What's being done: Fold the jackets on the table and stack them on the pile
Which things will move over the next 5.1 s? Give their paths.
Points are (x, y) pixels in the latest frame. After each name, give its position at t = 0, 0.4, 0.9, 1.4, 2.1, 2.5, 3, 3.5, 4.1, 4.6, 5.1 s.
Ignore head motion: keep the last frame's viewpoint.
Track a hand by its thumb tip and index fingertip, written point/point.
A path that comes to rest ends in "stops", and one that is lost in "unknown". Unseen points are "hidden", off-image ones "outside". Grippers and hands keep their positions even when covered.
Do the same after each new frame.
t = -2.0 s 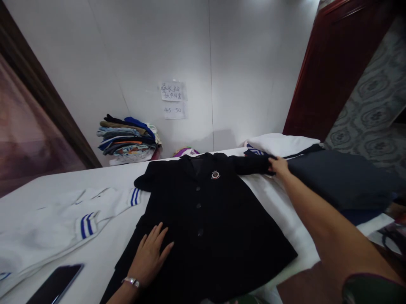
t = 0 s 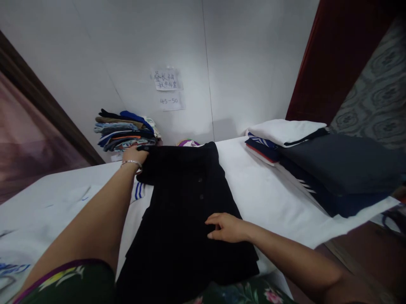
black buttoned blazer: (189, 218) (192, 217) (199, 213) (197, 210) (196, 209) (191, 211) (191, 211) (191, 211) (191, 211) (191, 212) (193, 222)
left hand: (149, 151)/(145, 151) (152, 169)/(151, 166) (210, 163)/(206, 172) (198, 160)/(197, 161) (201, 164)/(196, 166) (214, 175)/(209, 169) (221, 199)/(215, 186) (222, 201)/(215, 188) (210, 193)/(212, 188) (149, 176)/(143, 177) (193, 190)/(196, 200)
right hand: (208, 237)/(202, 224) (213, 200)/(215, 187) (214, 206)/(213, 193) (213, 213)/(207, 202) (212, 220)/(204, 210) (211, 226)/(203, 210) (216, 178)/(213, 169) (202, 166)/(206, 159) (208, 180)/(210, 173) (207, 182)/(209, 174) (211, 177)/(210, 172)

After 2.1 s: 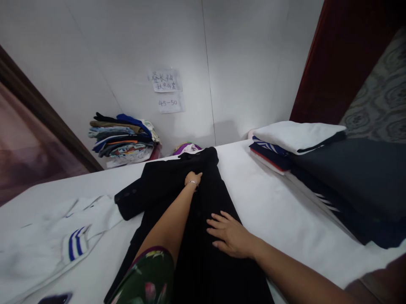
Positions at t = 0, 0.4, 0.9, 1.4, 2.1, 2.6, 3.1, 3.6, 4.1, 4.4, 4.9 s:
black buttoned blazer: (197, 225) (190, 229) (190, 229) (190, 229) (190, 229) (191, 228) (192, 244) (190, 244) (189, 247) (189, 245) (187, 236)
left hand: (202, 172)/(197, 174) (216, 185)/(211, 178) (226, 217)/(218, 200) (227, 220)/(218, 202) (212, 210)/(214, 202) (142, 189)/(135, 190) (191, 215)/(194, 227) (202, 219)/(203, 222) (200, 219)/(195, 227) (197, 232)/(197, 236) (216, 247)/(214, 223)
right hand: (215, 247)/(205, 232) (214, 256)/(204, 233) (219, 190)/(215, 180) (203, 174)/(207, 166) (209, 192)/(212, 182) (208, 193)/(211, 184) (213, 189)/(212, 182) (217, 206)/(215, 209) (217, 215)/(221, 219) (228, 223)/(235, 222) (219, 199)/(218, 180)

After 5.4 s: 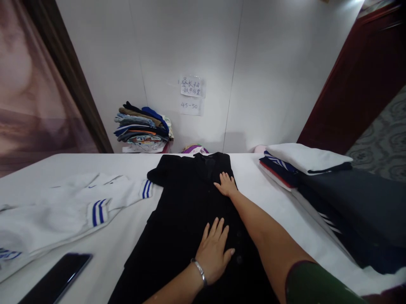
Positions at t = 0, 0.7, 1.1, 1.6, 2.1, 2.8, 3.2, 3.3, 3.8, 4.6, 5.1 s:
left hand: (230, 250)/(229, 226) (234, 255)/(231, 228) (234, 255)/(231, 228) (236, 254)/(231, 227) (187, 206)/(188, 198) (153, 183)/(151, 171) (156, 165)/(157, 161) (158, 160)/(161, 156) (173, 163)/(171, 159) (115, 182)/(109, 182) (95, 151)/(104, 154)
right hand: (215, 181)/(220, 173) (214, 171)/(219, 165) (215, 176)/(219, 170) (223, 229)/(221, 216) (220, 234)/(221, 216) (221, 235)/(221, 215) unknown

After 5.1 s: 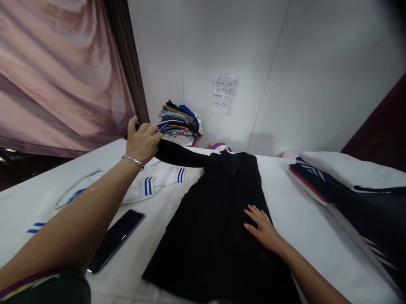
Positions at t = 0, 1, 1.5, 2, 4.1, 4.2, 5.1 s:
black buttoned blazer: (221, 220) (225, 224) (222, 226) (225, 228) (242, 204) (241, 203) (244, 212)
left hand: (157, 138)/(162, 140) (206, 203)/(206, 195) (219, 210)/(216, 184) (185, 215)/(179, 204) (240, 160)/(239, 161) (237, 158)/(237, 160) (246, 171)/(243, 169)
right hand: (245, 222)/(243, 209) (222, 224)/(215, 212) (220, 206)/(213, 202) (257, 125)/(249, 132) (235, 257)/(216, 231) (233, 255)/(216, 230) (241, 223)/(230, 208)

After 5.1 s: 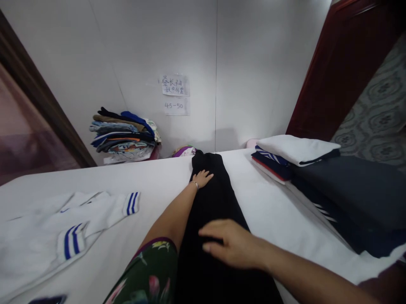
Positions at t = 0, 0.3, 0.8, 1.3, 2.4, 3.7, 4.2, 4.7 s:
black buttoned blazer: (214, 223) (214, 223) (214, 223) (214, 223) (218, 235) (169, 262) (166, 264) (195, 251)
left hand: (213, 175)/(211, 173) (213, 182)/(210, 176) (215, 190)/(208, 182) (221, 208)/(214, 197) (219, 206)/(213, 195) (130, 266)/(132, 248) (119, 269)/(134, 241) (156, 232)/(168, 214)
right hand: (207, 256)/(192, 238) (212, 193)/(214, 179) (214, 195)/(219, 185) (186, 175)/(186, 161) (228, 179)/(233, 173) (235, 207)/(231, 211) (244, 182)/(243, 180) (304, 219)/(307, 205)

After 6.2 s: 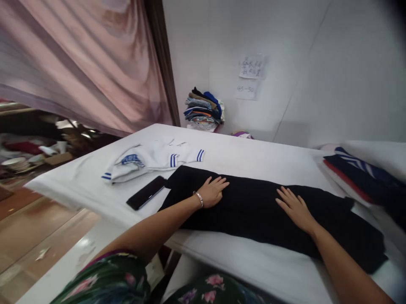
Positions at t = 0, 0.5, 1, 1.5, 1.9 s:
left hand: (221, 192)/(230, 184) (198, 183)/(195, 175) (184, 181)/(181, 180) (185, 181)/(178, 176) (185, 179)/(179, 171)
right hand: (277, 201)/(275, 191) (280, 202)/(276, 192) (281, 207)/(274, 195) (257, 197)/(254, 180) (234, 214)/(234, 195)

